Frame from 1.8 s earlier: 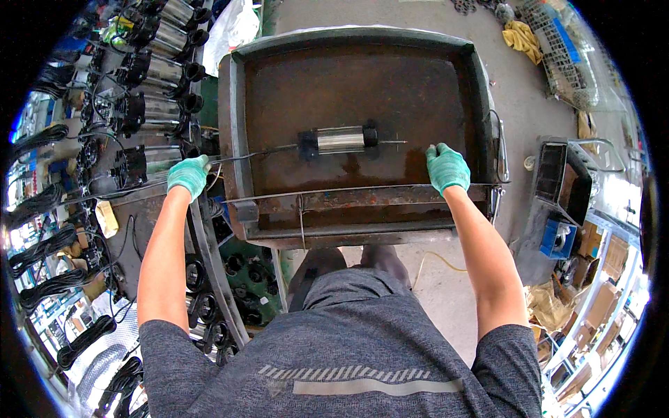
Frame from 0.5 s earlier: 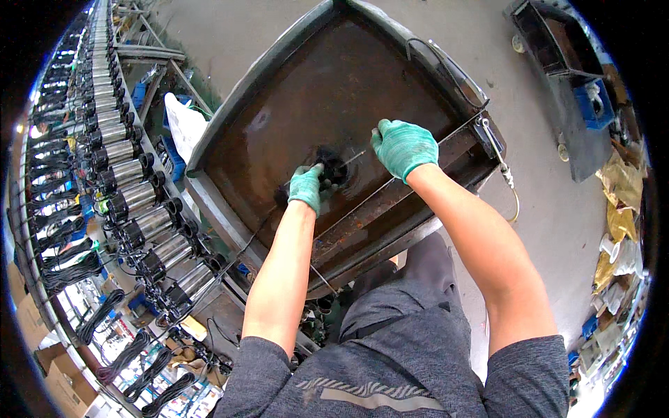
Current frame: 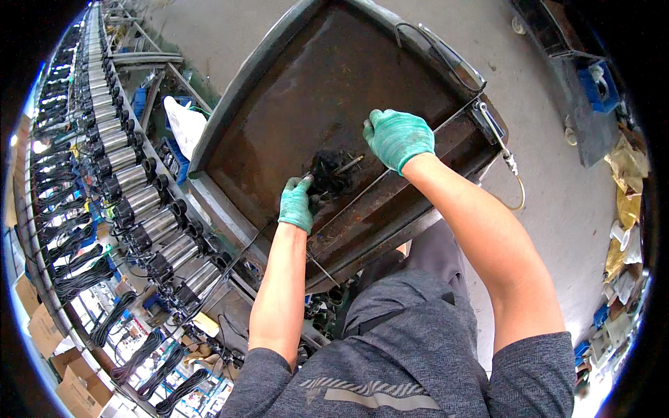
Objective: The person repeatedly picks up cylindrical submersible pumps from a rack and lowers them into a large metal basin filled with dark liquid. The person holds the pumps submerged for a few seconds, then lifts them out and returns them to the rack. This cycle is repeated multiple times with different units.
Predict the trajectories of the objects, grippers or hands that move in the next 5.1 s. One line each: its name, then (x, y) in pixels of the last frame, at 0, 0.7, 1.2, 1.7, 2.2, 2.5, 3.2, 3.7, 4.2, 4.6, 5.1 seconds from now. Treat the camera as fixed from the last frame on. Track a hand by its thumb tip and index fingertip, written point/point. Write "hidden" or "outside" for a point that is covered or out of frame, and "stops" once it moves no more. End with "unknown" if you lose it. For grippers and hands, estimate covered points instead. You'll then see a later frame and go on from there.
steel submersible pump with black ends: (317, 182) (316, 188) (307, 199) (296, 190) (298, 191) (298, 190) (276, 222) (313, 280) (338, 270) (334, 275) (341, 257)
T-handle socket wrench: hidden hidden hidden hidden hidden hidden hidden (274, 334) (274, 334) (291, 302) (299, 285)
metal air inlet stem with cross handle: (351, 163) (349, 175) (346, 193) (332, 184) (329, 186) (332, 183) (309, 212) (370, 231) (406, 210) hidden hidden
left hand: (310, 176)/(307, 180) (302, 185)/(303, 189) (301, 199)/(305, 203) (289, 201)/(293, 201) (288, 199)/(293, 200) (289, 195)/(294, 198) (248, 256)/(265, 246) (338, 274)/(342, 264) (366, 255)/(365, 242) (300, 288)/(289, 274) (293, 258)/(303, 256)
right hand: (371, 123)/(379, 126) (367, 128)/(374, 129) (364, 140)/(368, 137) (360, 142)/(369, 139) (359, 144)/(368, 139) (362, 141)/(369, 137) (340, 209)/(316, 179) (387, 223)/(372, 216) (419, 208)/(406, 203) (343, 249)/(341, 234) (356, 223)/(351, 218)

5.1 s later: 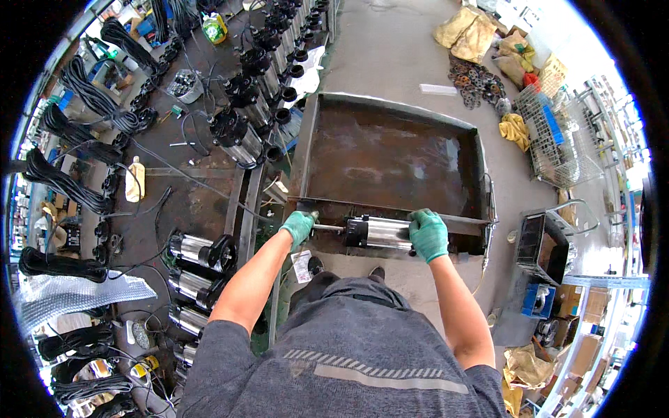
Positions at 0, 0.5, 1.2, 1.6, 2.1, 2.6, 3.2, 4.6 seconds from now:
T-handle socket wrench: (325, 227) (329, 226) (324, 227) (327, 226) (327, 227) (322, 222) (307, 203) (307, 203)
left hand: (319, 212)/(315, 221) (319, 231)/(318, 224) (315, 212)/(317, 223) (316, 226)/(315, 224) (317, 220)/(318, 219) (305, 218)/(308, 226) (276, 205)/(280, 208) (356, 248)/(353, 212)
right hand: (414, 222)/(412, 218) (411, 222)/(411, 220) (410, 222)/(410, 220) (411, 221)/(410, 221) (414, 221)/(413, 219) (415, 222)/(414, 218) (414, 223)/(412, 218) (428, 251)/(425, 250)

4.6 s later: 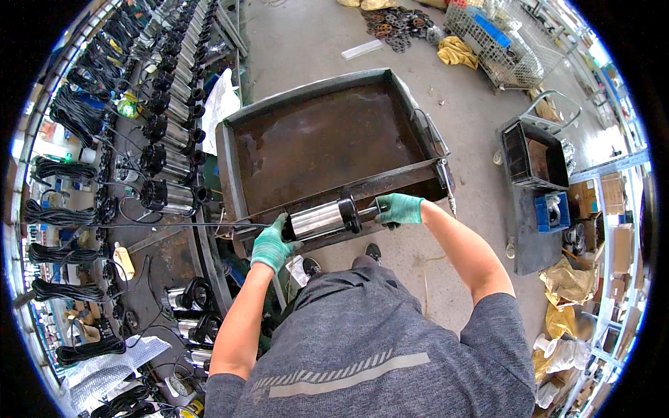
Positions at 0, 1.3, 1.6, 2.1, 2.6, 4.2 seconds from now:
steel submersible pump with black ends: (320, 220) (319, 221) (320, 221) (320, 221) (316, 222) (372, 204)
left hand: (300, 247)/(284, 215) (298, 247)/(284, 214) (299, 249)/(284, 216) (299, 248)/(285, 214) (273, 222)/(267, 219) (293, 215)/(295, 210)
right hand: (376, 219)/(375, 218) (370, 205)/(366, 199) (376, 209)/(368, 198) (444, 184)/(446, 180) (344, 205)/(347, 195) (403, 192)/(399, 179)

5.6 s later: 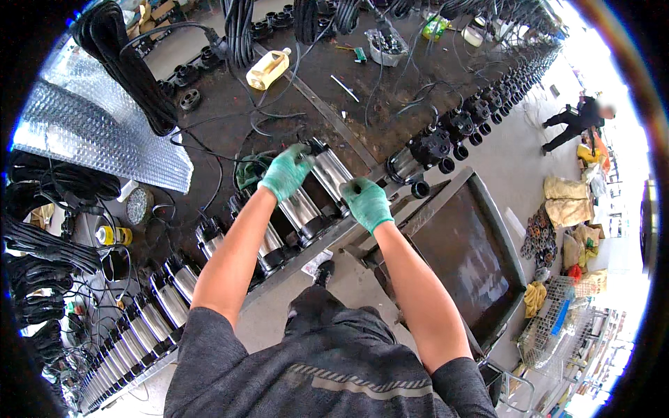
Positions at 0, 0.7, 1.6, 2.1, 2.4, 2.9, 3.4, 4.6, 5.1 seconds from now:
steel submersible pump with black ends: hidden (437, 305) (437, 305) (437, 305) (437, 305) (437, 305) (437, 305) (435, 315) (428, 316)
coiled black power cable: hidden hidden hidden (589, 380) (589, 380) (589, 380) outside (360, 122) (360, 134)
left hand: (315, 160)/(310, 149) (341, 213)/(356, 187) (343, 212)/(353, 183) (318, 192)/(337, 163) (323, 192)/(338, 160) (331, 188)/(330, 163) (337, 202)/(352, 174) (401, 190)/(399, 175) (366, 296)/(368, 286)
right hand: (350, 187)/(352, 184) (407, 362)/(400, 361) (378, 380)/(375, 377) (394, 392)/(391, 388) outside/(429, 417) outside outside (443, 335)/(442, 326) (403, 349)/(404, 343)

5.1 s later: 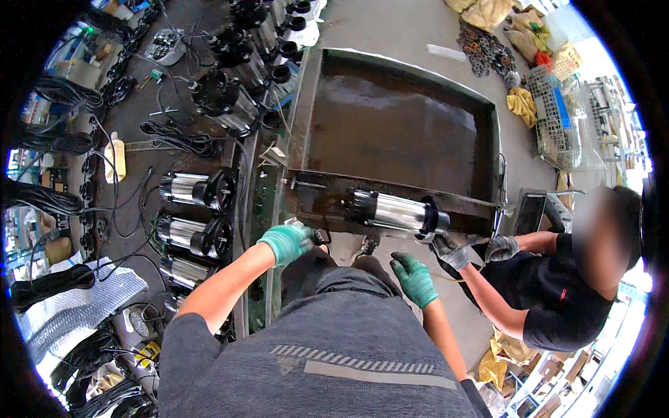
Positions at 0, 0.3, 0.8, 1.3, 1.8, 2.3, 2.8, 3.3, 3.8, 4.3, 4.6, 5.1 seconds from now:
steel submersible pump with black ends: (397, 213) (388, 208) (382, 206) (384, 208) (381, 206) (384, 206) (381, 205) (380, 206) (380, 208) stops
metal air inlet stem with cross handle: hidden (453, 229) (453, 229) (453, 229) (453, 229) (453, 229) hidden hidden hidden (435, 225) stops
metal air chuck with hose: (498, 225) (498, 225) (498, 225) (483, 245) (465, 267) (444, 291) (482, 308) (488, 307) (485, 299) (471, 255) (474, 256) (482, 258)
left hand: (312, 246)/(311, 234) (350, 216)/(332, 195) (359, 215)/(333, 197) (363, 216)/(336, 198) (356, 214)/(332, 198) (361, 214)/(335, 196) (362, 217)/(334, 197) (360, 218)/(333, 198) (360, 222)/(333, 204) (351, 217)/(326, 202) stops
right hand: (396, 264)/(395, 256) (422, 273)/(418, 272) (453, 230)/(451, 228) (440, 223)/(435, 221) (439, 277)/(432, 275) (445, 254)/(438, 252) (438, 213)/(427, 213) (434, 217)/(425, 218) (439, 230)/(432, 231) (452, 221)/(448, 223) (446, 219)/(444, 223) (453, 220)/(449, 220)

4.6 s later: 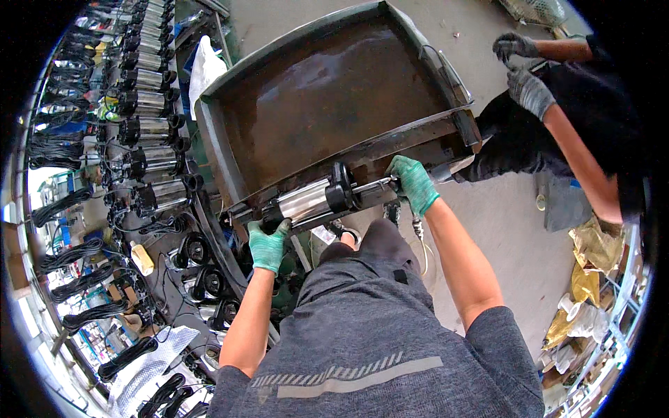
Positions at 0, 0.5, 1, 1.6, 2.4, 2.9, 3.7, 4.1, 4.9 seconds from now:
steel submersible pump with black ends: (307, 202) (306, 202) (311, 202) (321, 197) (320, 196) (321, 195) (322, 195) (318, 198) (311, 201)
T-handle socket wrench: (240, 213) (240, 213) (240, 213) (251, 227) (265, 219) (267, 217) (274, 214) (267, 218) (269, 218)
metal air chuck with hose: (412, 209) (426, 206) hidden hidden hidden hidden hidden hidden hidden
left hand: (287, 221)/(266, 220) (287, 222)/(268, 218) (243, 225)/(232, 208) (240, 225)/(243, 220) (250, 214)/(263, 211) (263, 225)/(259, 206) (269, 226)/(263, 219) (266, 222)/(257, 213) (267, 230)/(262, 222)
right hand: (393, 167)/(390, 173) (395, 166)/(393, 167) (348, 201)/(345, 174) (354, 192)/(351, 170) (354, 190)/(352, 170) (355, 190)/(354, 170) (354, 189)/(354, 170) (350, 192)/(350, 171) (346, 196)/(347, 175)

